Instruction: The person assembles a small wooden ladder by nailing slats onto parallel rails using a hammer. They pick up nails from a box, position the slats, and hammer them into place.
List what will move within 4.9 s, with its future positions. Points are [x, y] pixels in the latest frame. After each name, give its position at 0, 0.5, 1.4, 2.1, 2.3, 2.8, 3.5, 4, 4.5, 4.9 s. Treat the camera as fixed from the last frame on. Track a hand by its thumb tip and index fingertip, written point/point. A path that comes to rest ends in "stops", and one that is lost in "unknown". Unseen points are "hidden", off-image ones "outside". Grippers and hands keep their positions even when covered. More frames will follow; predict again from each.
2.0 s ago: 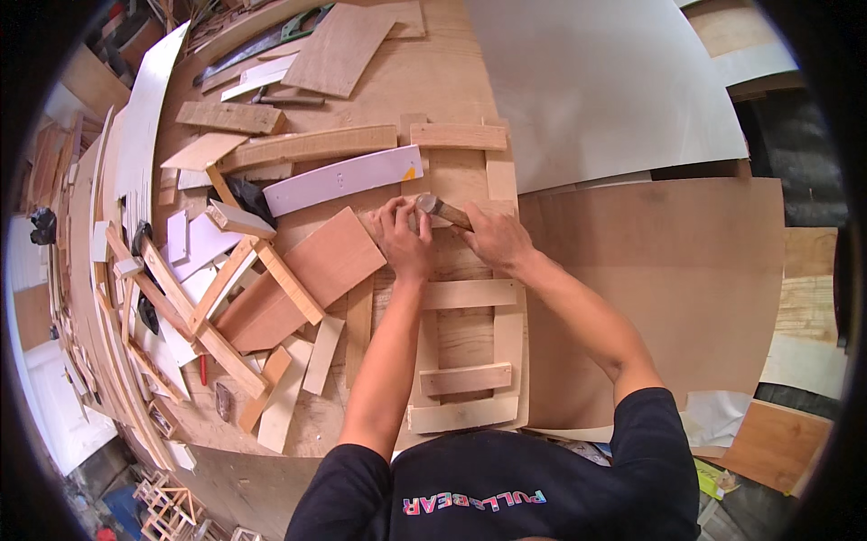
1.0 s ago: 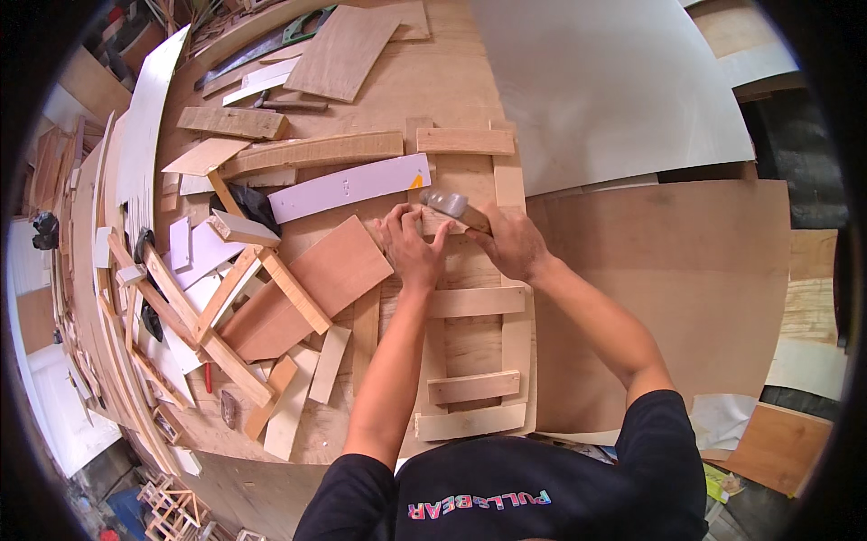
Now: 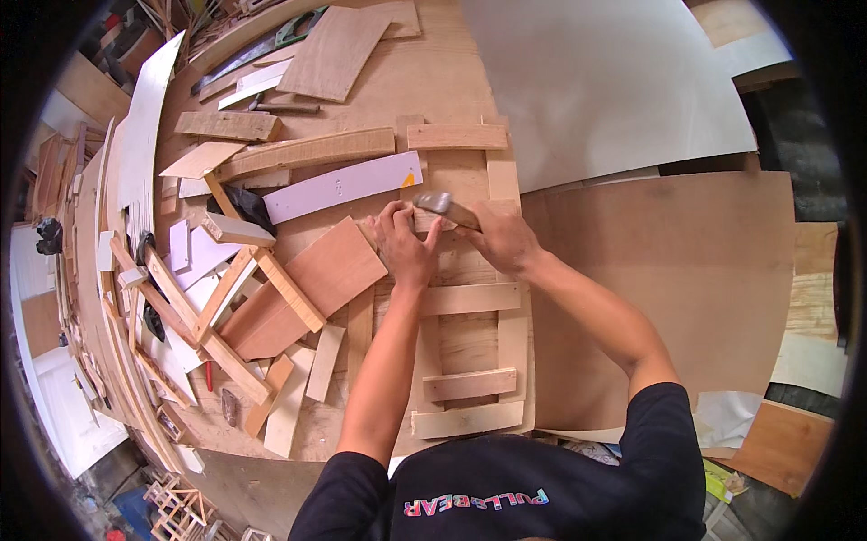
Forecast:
wooden-handled hammer: [466, 218] [487, 229] [490, 209] [455, 273] [440, 270] [469, 273] [498, 216] [435, 403] [407, 417] [404, 437]
short wooden slat: [462, 216] [466, 218] [464, 219] [465, 215] [465, 215] [465, 215] [444, 219] [393, 396] [361, 436] [364, 441]
left hand: [439, 223]/[411, 212] [437, 223]/[407, 194] [448, 226]/[409, 194] [444, 294]/[445, 261] [444, 289]/[443, 257] [444, 289]/[444, 262] [420, 226]/[388, 203] [393, 385]/[382, 351] [355, 439]/[374, 438] [350, 438]/[373, 433]
right hand: [461, 235]/[474, 216] [473, 241]/[463, 207] [482, 219]/[484, 202] [458, 250]/[480, 229] [442, 244]/[468, 222] [468, 251]/[479, 244] [477, 236]/[502, 216] [401, 414]/[429, 373] [405, 429]/[411, 407] [407, 446]/[403, 426]

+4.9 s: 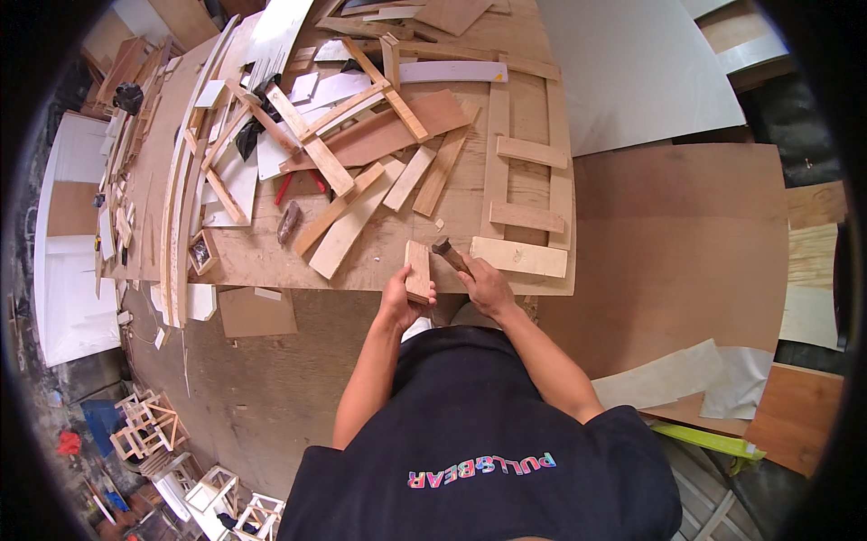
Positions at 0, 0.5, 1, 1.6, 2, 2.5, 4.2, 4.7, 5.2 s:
wooden-handled hammer: [461, 265] [451, 255] [447, 256] [451, 253] [459, 258] [463, 259] [453, 220] [492, 177] [486, 187]
short wooden slat: [417, 272] [423, 269] [425, 273] [427, 273] [430, 271] [430, 272] [418, 225] [457, 191] [507, 132]
left hand: [406, 263]/[426, 271] [413, 261]/[431, 272] [420, 265]/[433, 277] [423, 268]/[434, 280] [434, 280]/[438, 289] [436, 284]/[432, 281] [403, 236]/[423, 224] [459, 201]/[454, 189] [521, 138]/[487, 126]
right hand: [461, 275]/[463, 253] [452, 268]/[454, 244] [449, 272]/[454, 249] [453, 262]/[460, 242] [455, 259]/[463, 248] [462, 260]/[468, 259] [443, 229]/[444, 205] [451, 190]/[449, 185] [538, 165]/[545, 139]

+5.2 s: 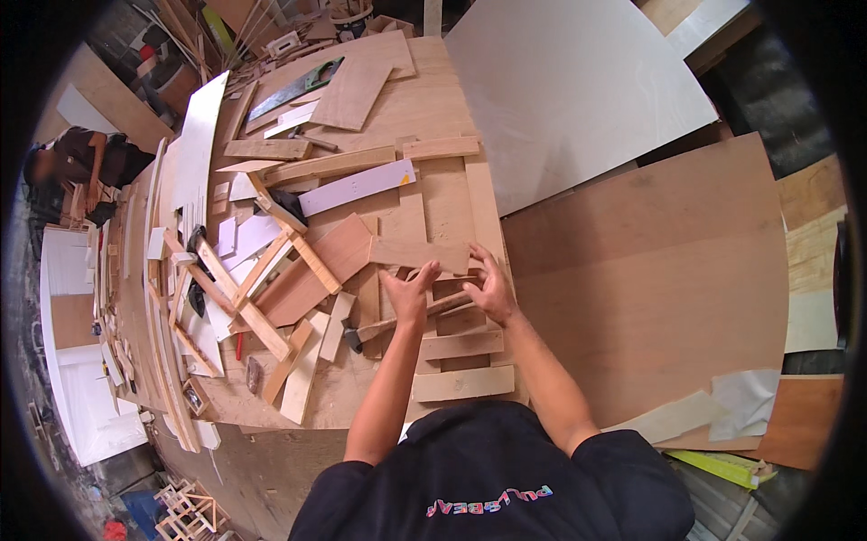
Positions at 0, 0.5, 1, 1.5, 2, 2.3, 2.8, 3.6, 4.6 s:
short wooden slat: [420, 256] [452, 208] stops
left hand: [435, 263]/[400, 251] [407, 218]/[401, 212] [414, 222]/[406, 213] [416, 222]/[408, 211] [411, 223]/[405, 215] [414, 224]/[408, 215] [414, 221]/[408, 214] [413, 222]/[408, 203] [366, 340]/[371, 332]
right hand: [464, 282]/[469, 245] [487, 223]/[488, 195] [484, 226]/[488, 197] [485, 225]/[489, 194] [480, 225]/[486, 195] [482, 226]/[490, 198] [480, 221]/[490, 192] [479, 219]/[488, 192] [427, 325]/[426, 306]

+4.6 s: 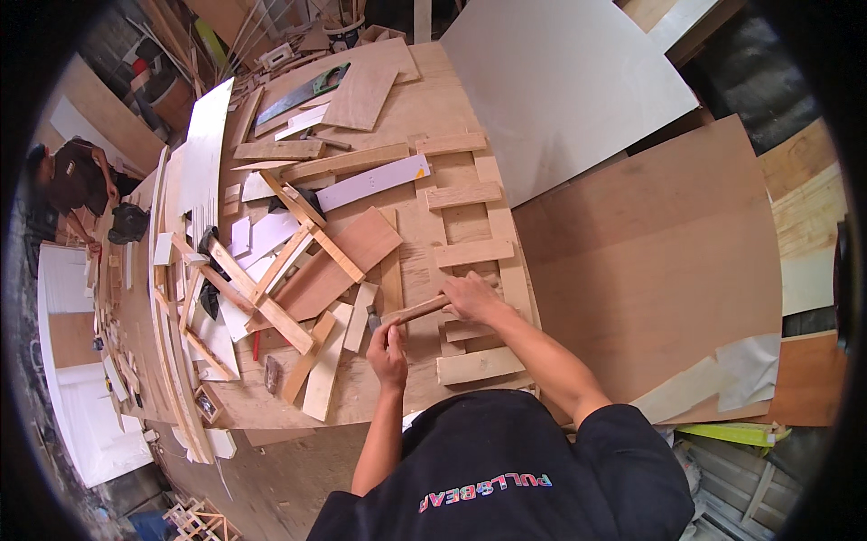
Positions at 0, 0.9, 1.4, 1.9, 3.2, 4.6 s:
wooden-handled hammer: [423, 308] [465, 207] [464, 210] [465, 210] [470, 212] [462, 236]
left hand: [392, 326]/[395, 319] [438, 210]/[426, 195] [443, 213]/[428, 193] [443, 213]/[428, 192] [443, 217]/[431, 196] [444, 217]/[436, 195]
right hand: [447, 311]/[446, 292] [477, 227]/[485, 222] [478, 228]/[485, 216] [480, 230]/[487, 219] [484, 231]/[492, 221] [459, 241]/[465, 234]

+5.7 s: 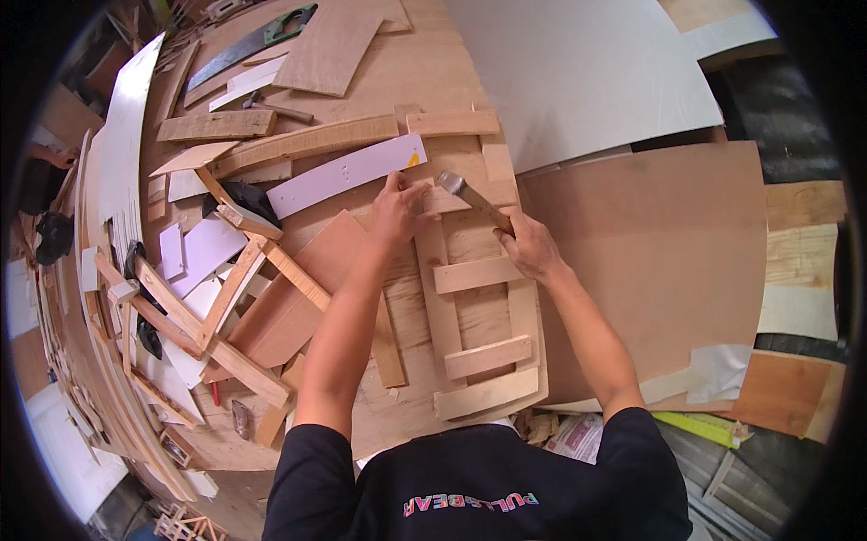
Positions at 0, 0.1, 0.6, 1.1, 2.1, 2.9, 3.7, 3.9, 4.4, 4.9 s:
wooden-handled hammer: [488, 208] [485, 206] [477, 205] [473, 206] [476, 210] [489, 213] [491, 207] [496, 229] [540, 300] [526, 297]
short wooden slat: [488, 356] [488, 356] [488, 356] [488, 356] [488, 356] [488, 356] [488, 356] [488, 356] [494, 354] [486, 338]
left hand: [435, 217]/[427, 185] [433, 217]/[425, 185] [432, 217]/[423, 186] [431, 216]/[423, 184] [433, 219]/[423, 187] [432, 217]/[424, 183] [433, 214]/[423, 177] [428, 215]/[406, 175] [449, 339]/[420, 318] [439, 341]/[421, 329]
right hand: [497, 231]/[502, 218] [496, 225]/[502, 214] [489, 216]/[494, 202] [488, 219]/[498, 208] [485, 229]/[491, 217] [488, 227]/[497, 218] [494, 225]/[503, 221] [496, 249]/[497, 254] [534, 312]/[539, 312] [515, 313]/[521, 314]

